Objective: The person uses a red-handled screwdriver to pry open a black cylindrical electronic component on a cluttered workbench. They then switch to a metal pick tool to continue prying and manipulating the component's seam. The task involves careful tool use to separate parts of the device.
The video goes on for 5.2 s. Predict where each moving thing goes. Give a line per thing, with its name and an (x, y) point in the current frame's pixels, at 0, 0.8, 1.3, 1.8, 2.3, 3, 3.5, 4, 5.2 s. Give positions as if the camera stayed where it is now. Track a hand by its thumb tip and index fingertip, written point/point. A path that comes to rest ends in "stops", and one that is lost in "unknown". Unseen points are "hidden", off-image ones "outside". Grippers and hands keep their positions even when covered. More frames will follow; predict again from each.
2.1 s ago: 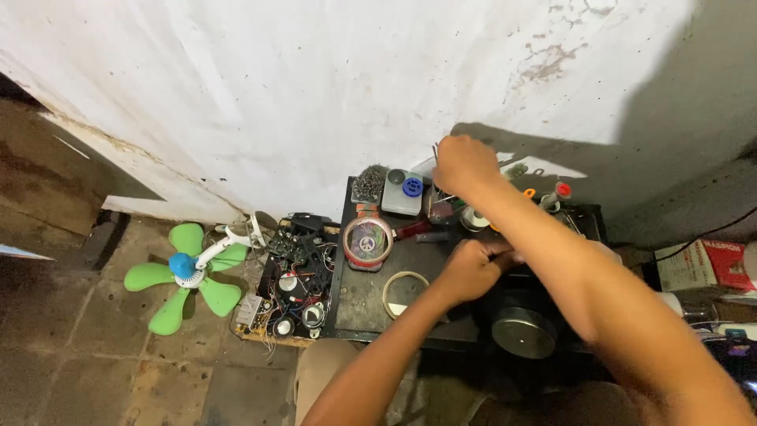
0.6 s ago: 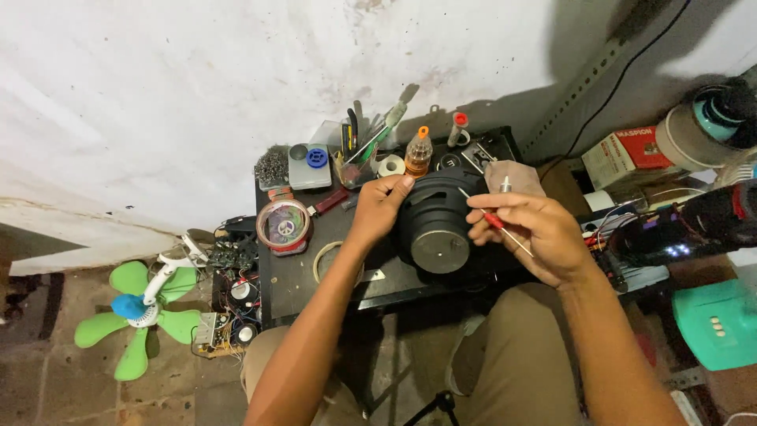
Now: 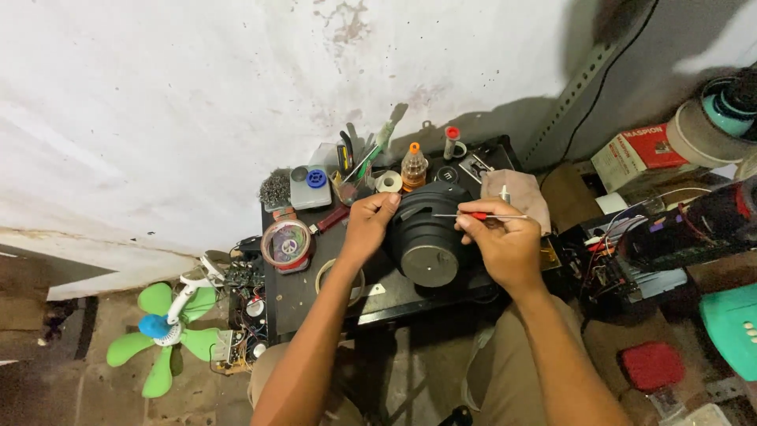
red-handled screwdriver: (478, 215) (461, 225) (464, 213) stops
left hand: (396, 191)/(397, 215) (397, 196)/(406, 211) (398, 192)/(407, 205) (399, 191)/(409, 204) stops
right hand: (459, 219)/(460, 206) (440, 216)/(446, 214) (443, 206)/(449, 207) (441, 205)/(448, 206) (442, 202)/(448, 206) stops

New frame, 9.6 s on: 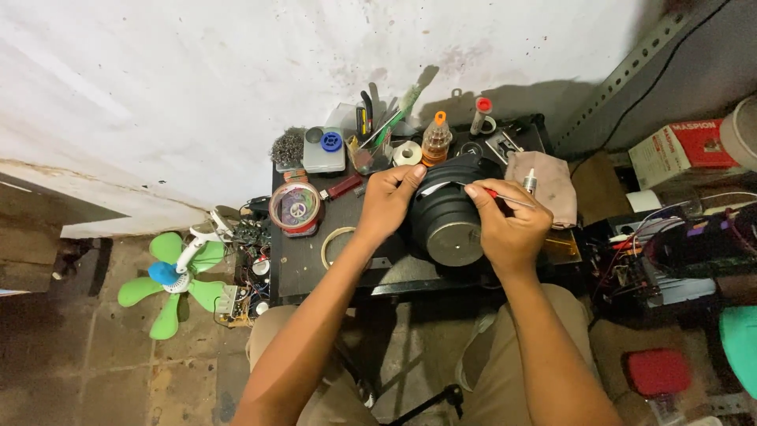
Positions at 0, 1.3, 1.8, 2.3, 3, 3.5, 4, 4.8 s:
red-handled screwdriver: (492, 193) (494, 193) (491, 196) (486, 207) (461, 210) (461, 209) (460, 209) (509, 204)
right hand: (468, 182)/(472, 187) (471, 180)/(475, 188) (469, 182)/(474, 188) (464, 204)/(470, 200) (442, 206)/(445, 202) (440, 207)/(445, 203) (441, 206)/(444, 201) (486, 197)/(495, 198)

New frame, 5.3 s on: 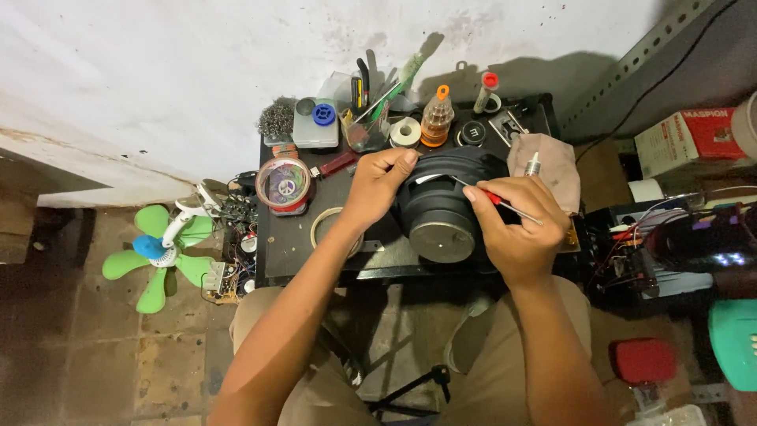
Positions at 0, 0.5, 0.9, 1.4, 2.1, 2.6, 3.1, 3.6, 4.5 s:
red-handled screwdriver: (494, 199) (486, 188) (493, 184) (499, 182) (500, 189) (360, 139) (349, 167) (342, 182) (342, 182)
black speaker driver: (446, 207) (449, 202) (449, 202) (450, 202) (448, 206) (455, 216) (467, 192) (448, 203) (442, 202)
right hand: (467, 178)/(478, 187) (463, 169)/(473, 177) (469, 167)/(477, 175) (475, 165)/(483, 174) (482, 174)/(486, 182) (358, 141)/(355, 138) (369, 186)/(370, 185) (382, 61)/(386, 56) (371, 51)/(376, 50)

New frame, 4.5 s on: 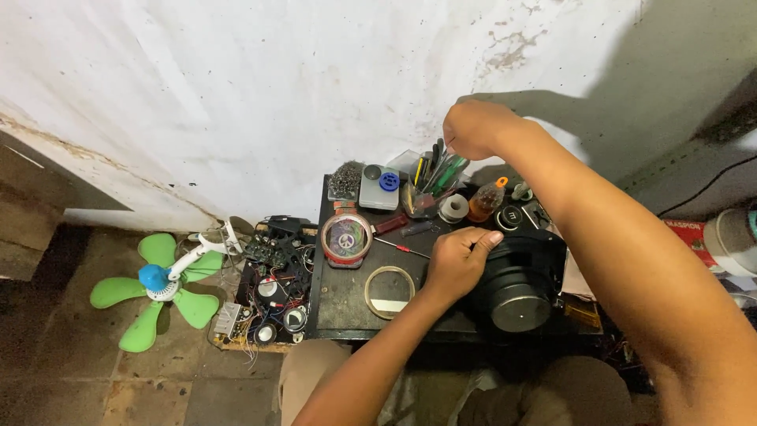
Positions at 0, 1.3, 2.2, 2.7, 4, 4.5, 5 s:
metal tweezers: (439, 169) (436, 175) (422, 195) (422, 194) (509, 187) (541, 219) (548, 224)
left hand: (497, 229)/(500, 242) (494, 226)/(497, 238) (496, 228)/(499, 240) (496, 229)/(499, 241) (497, 230)/(495, 241) (492, 225)/(489, 212) (496, 225)/(496, 214)
right hand: (453, 146)/(454, 145) (455, 199)/(449, 183) (428, 171)/(437, 183) (436, 192)/(433, 191) (520, 181)/(535, 178) (548, 215)/(552, 207) (569, 223)/(564, 221)

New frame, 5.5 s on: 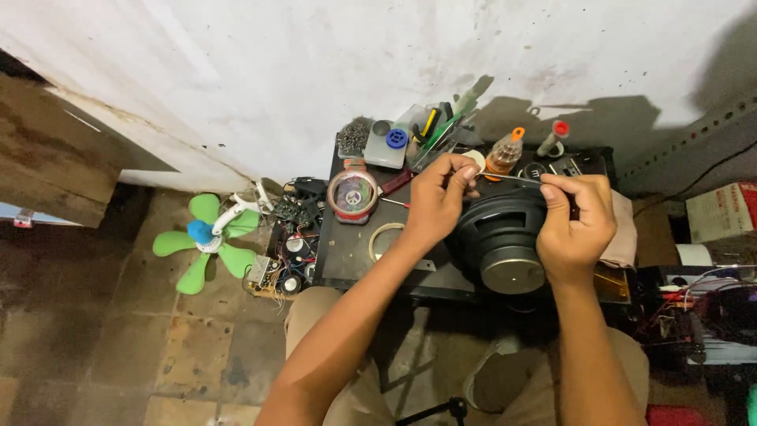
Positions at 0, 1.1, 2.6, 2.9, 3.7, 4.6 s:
black speaker driver: (506, 243) (506, 243) (507, 244) (500, 238) (488, 231) (491, 232)
metal tweezers: (524, 180) (541, 176) (531, 181) (559, 175) (555, 206) (528, 226)
left hand: (473, 166)/(478, 170) (340, 232)/(336, 235) (507, 201)/(505, 197) (486, 191)/(489, 197) (464, 179)/(472, 197) (468, 178)/(479, 194)
right hand: (549, 177)/(543, 177) (569, 186)/(566, 181) (560, 184)/(556, 183) (578, 173)/(573, 173) (567, 207)/(554, 202) (516, 214)/(519, 216)

